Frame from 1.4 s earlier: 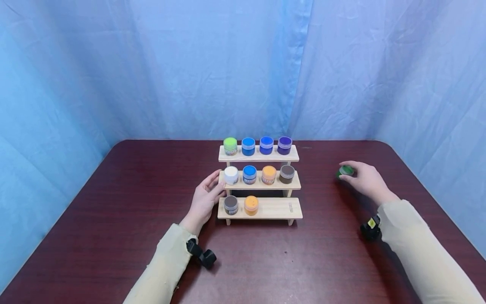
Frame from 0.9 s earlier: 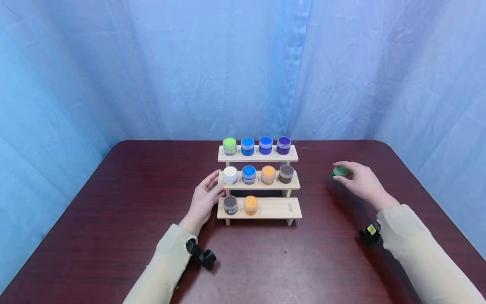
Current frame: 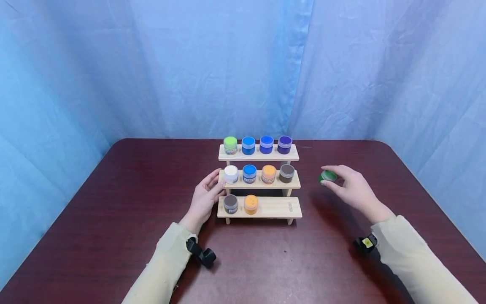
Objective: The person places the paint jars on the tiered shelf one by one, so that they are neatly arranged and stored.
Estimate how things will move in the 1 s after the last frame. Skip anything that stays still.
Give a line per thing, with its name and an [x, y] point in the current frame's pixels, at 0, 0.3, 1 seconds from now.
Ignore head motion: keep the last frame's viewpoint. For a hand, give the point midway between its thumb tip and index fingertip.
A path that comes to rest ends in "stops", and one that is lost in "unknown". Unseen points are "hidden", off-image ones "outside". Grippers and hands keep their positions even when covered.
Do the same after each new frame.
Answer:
dark green paint jar: [328, 177] [324, 173] [308, 174]
right hand: [324, 176] [322, 172] [305, 174]

